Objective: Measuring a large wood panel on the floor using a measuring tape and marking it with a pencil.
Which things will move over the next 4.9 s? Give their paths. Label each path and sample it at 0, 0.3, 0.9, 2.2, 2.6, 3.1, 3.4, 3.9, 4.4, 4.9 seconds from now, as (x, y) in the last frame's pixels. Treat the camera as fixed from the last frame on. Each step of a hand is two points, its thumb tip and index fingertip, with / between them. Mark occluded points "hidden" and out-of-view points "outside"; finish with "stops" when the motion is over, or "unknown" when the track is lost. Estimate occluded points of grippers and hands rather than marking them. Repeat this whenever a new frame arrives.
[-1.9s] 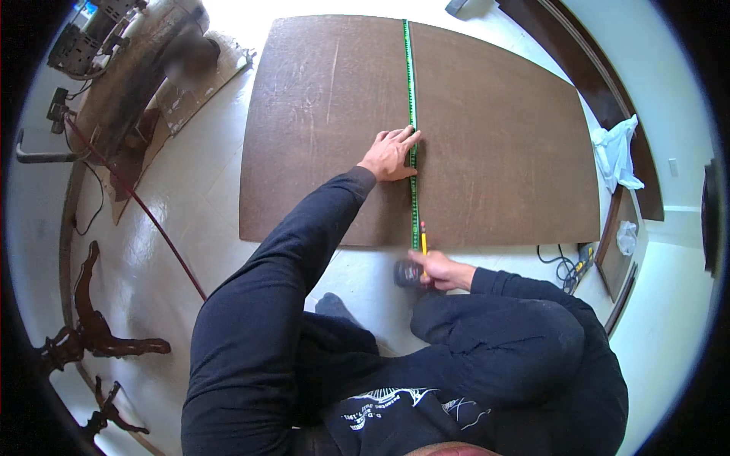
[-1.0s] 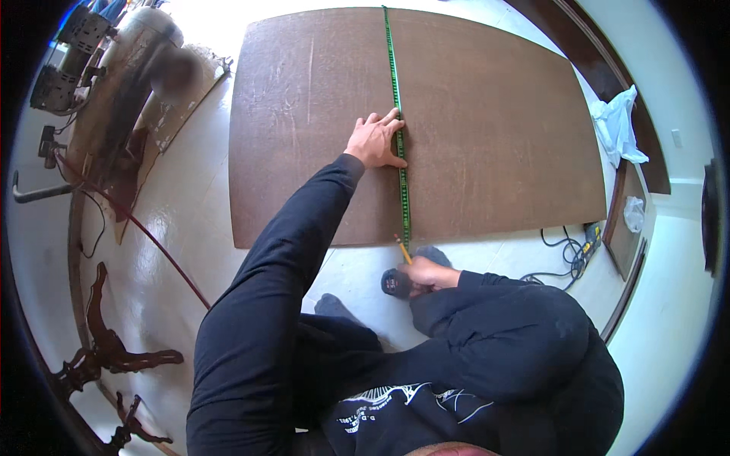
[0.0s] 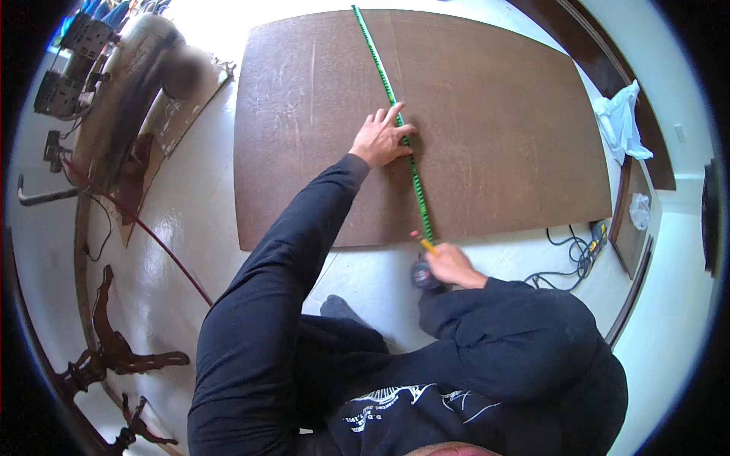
tape measure with black case and green blade: (424, 275) (484, 241) (522, 222) (483, 230) (486, 256) (500, 237) (465, 193) (425, 183) (443, 194) (425, 193)
yellow pencil: (425, 243) (498, 217) (540, 196) (483, 201) (476, 231) (592, 258) (586, 251) (555, 369) (596, 275) (600, 243)
gray and yellow corded drill: (598, 237) (598, 237) (598, 237) (598, 237) (598, 237) (598, 237) (594, 223) (570, 350) hidden hidden
left hand: (410, 154)/(413, 129) (432, 125)/(421, 110) (417, 250)/(421, 224) (326, 229)/(328, 223) (310, 148)/(324, 146) (453, 101)/(452, 105) (443, 129)/(440, 132) (391, 130)/(389, 132) (377, 193)/(374, 195) (378, 251)/(370, 224)
right hand: (429, 256)/(434, 264) (494, 221)/(495, 229) (530, 202)/(528, 210) (480, 205)/(481, 212) (469, 254)/(464, 236) (588, 244)/(591, 255) (578, 252)/(580, 260) (548, 362)/(541, 372) (596, 272)/(591, 282) (590, 238)/(597, 237)

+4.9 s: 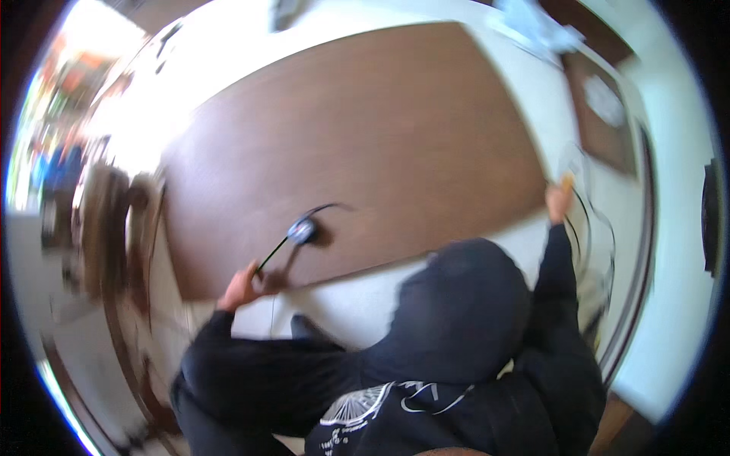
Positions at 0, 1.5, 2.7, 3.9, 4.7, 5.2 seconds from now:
tape measure with black case and green blade: (303, 230) (310, 236) (263, 202) (297, 277) (271, 270) (235, 287)
yellow pencil: (568, 180) (584, 210) (508, 139) (510, 169) (497, 262) (508, 275)
large brown wood panel: (348, 154) (348, 159) (304, 100) (319, 151) (327, 155) (320, 170)
left hand: (274, 295)/(261, 275) (277, 285)/(268, 275) (178, 232)/(187, 217) (258, 280)/(267, 261) (233, 263)/(239, 261) (217, 312)/(217, 309)
right hand: (553, 180)/(562, 175) (580, 213)/(590, 202) (503, 148)/(509, 149) (495, 164)/(486, 180) (484, 257)/(481, 282) (491, 268)/(481, 287)

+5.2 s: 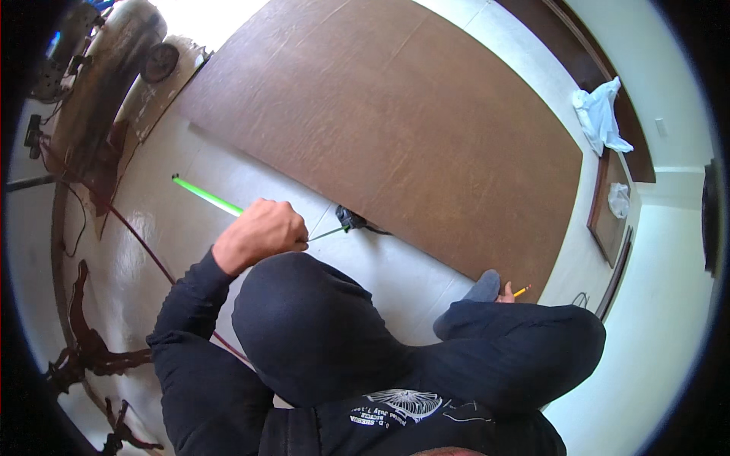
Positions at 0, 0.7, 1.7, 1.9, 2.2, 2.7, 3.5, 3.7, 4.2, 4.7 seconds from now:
tape measure with black case and green blade: (349, 218) (293, 192) (272, 160) (326, 123) (382, 92) (381, 91) (350, 100) (389, 80) (444, 98) (415, 78)
yellow pencil: (520, 292) hidden hidden hidden (547, 177) (544, 177) (548, 158) (549, 152) (552, 136) hidden
left hand: (301, 243)/(296, 239) (242, 228)/(239, 217) (243, 159)/(236, 171) (284, 113)/(272, 120) (303, 84)/(300, 94) (306, 68)/(296, 84) (333, 97)/(330, 105) (367, 81)/(364, 85) (428, 87)/(421, 91) (372, 51)/(374, 53)
right hand: (508, 282)/(495, 294) (498, 268)/(486, 276) (455, 162)/(458, 159) (493, 166)/(497, 164) (545, 190)/(549, 191) (538, 191)/(543, 191) (540, 189)/(548, 192) (540, 157)/(551, 151) (442, 101)/(441, 92) (413, 68)/(408, 63)

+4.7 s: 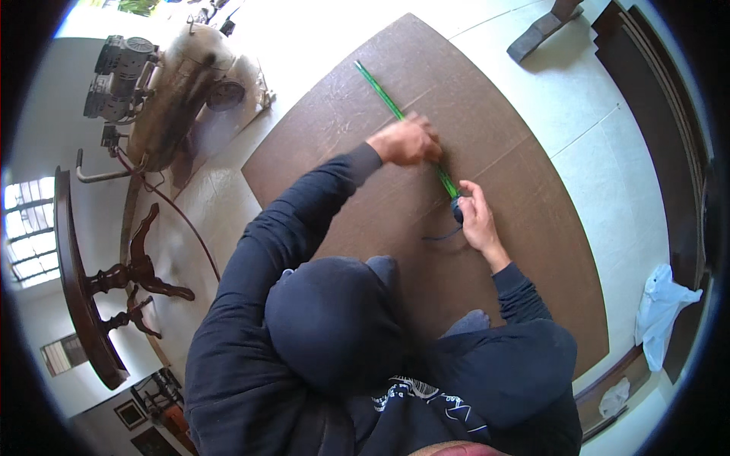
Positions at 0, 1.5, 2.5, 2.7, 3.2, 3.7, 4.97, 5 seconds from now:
tape measure with black case and green blade: (460, 210) (539, 213) (573, 274) (569, 270) (573, 266) (576, 268) (584, 267) (584, 267)
yellow pencil: hidden hidden hidden hidden hidden hidden (565, 324) (560, 301)
left hand: (426, 158)/(429, 158) (455, 74)/(454, 70) (455, 84)/(450, 69) (471, 115)/(478, 86) (551, 270)/(570, 236) (556, 264)/(567, 226) (552, 266)/(567, 233) (551, 267)/(566, 234)
right hand: (461, 199)/(464, 183) (543, 196)/(537, 195) (577, 262)/(574, 257) (576, 260)/(574, 256) (579, 254)/(576, 254) (586, 263)/(584, 264) (580, 274)/(571, 267) (575, 264)/(566, 256)

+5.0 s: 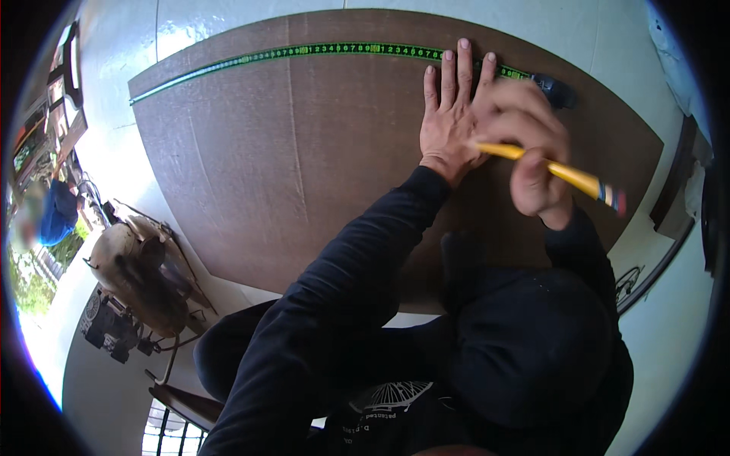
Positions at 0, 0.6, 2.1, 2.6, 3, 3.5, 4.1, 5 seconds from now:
yellow pencil: (550, 169) (460, 102) (439, 82) stops
left hand: (507, 116)/(489, 58) (507, 120)/(486, 61) (517, 125)/(494, 64) (515, 123)/(492, 59) (518, 125)/(495, 61) (521, 125)/(497, 58) (516, 125)/(492, 60) (514, 120)/(490, 55)
right hand: (512, 149)/(497, 125) (425, 96)/(419, 82) (393, 70)/(402, 60) (390, 71)/(401, 63) (391, 70)/(402, 62) (388, 74)/(398, 64) (391, 72)/(400, 65) (392, 70)/(401, 63)

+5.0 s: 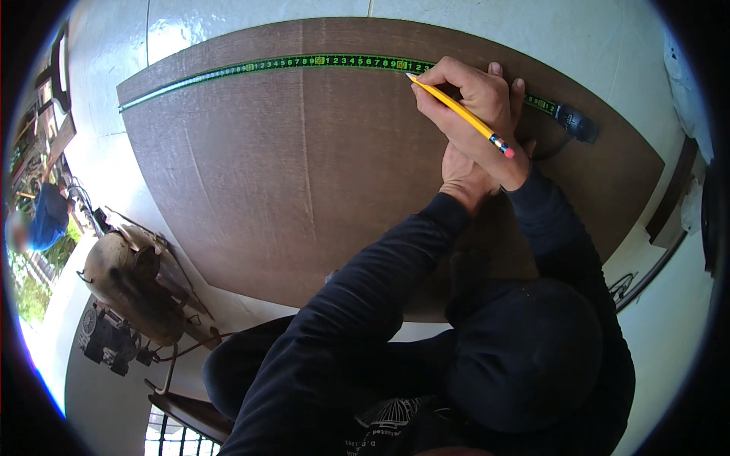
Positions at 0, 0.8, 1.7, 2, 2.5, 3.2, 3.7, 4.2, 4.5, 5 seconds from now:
yellow pencil: (461, 112) (511, 118) (498, 101) (516, 125) (580, 214) (583, 205) (583, 207) stops
left hand: (531, 148)/(515, 81) (521, 145)/(510, 91) (532, 147)/(507, 95) (519, 136)/(505, 85) (537, 141)/(520, 79) (536, 131)/(519, 74) (538, 131)/(521, 74) unknown
right hand: (416, 92)/(426, 85) (448, 96)/(465, 108) (436, 74)/(449, 80) (464, 85)/(462, 88) (582, 206)/(588, 203) (585, 205)/(590, 206) (586, 209)/(590, 209) stops

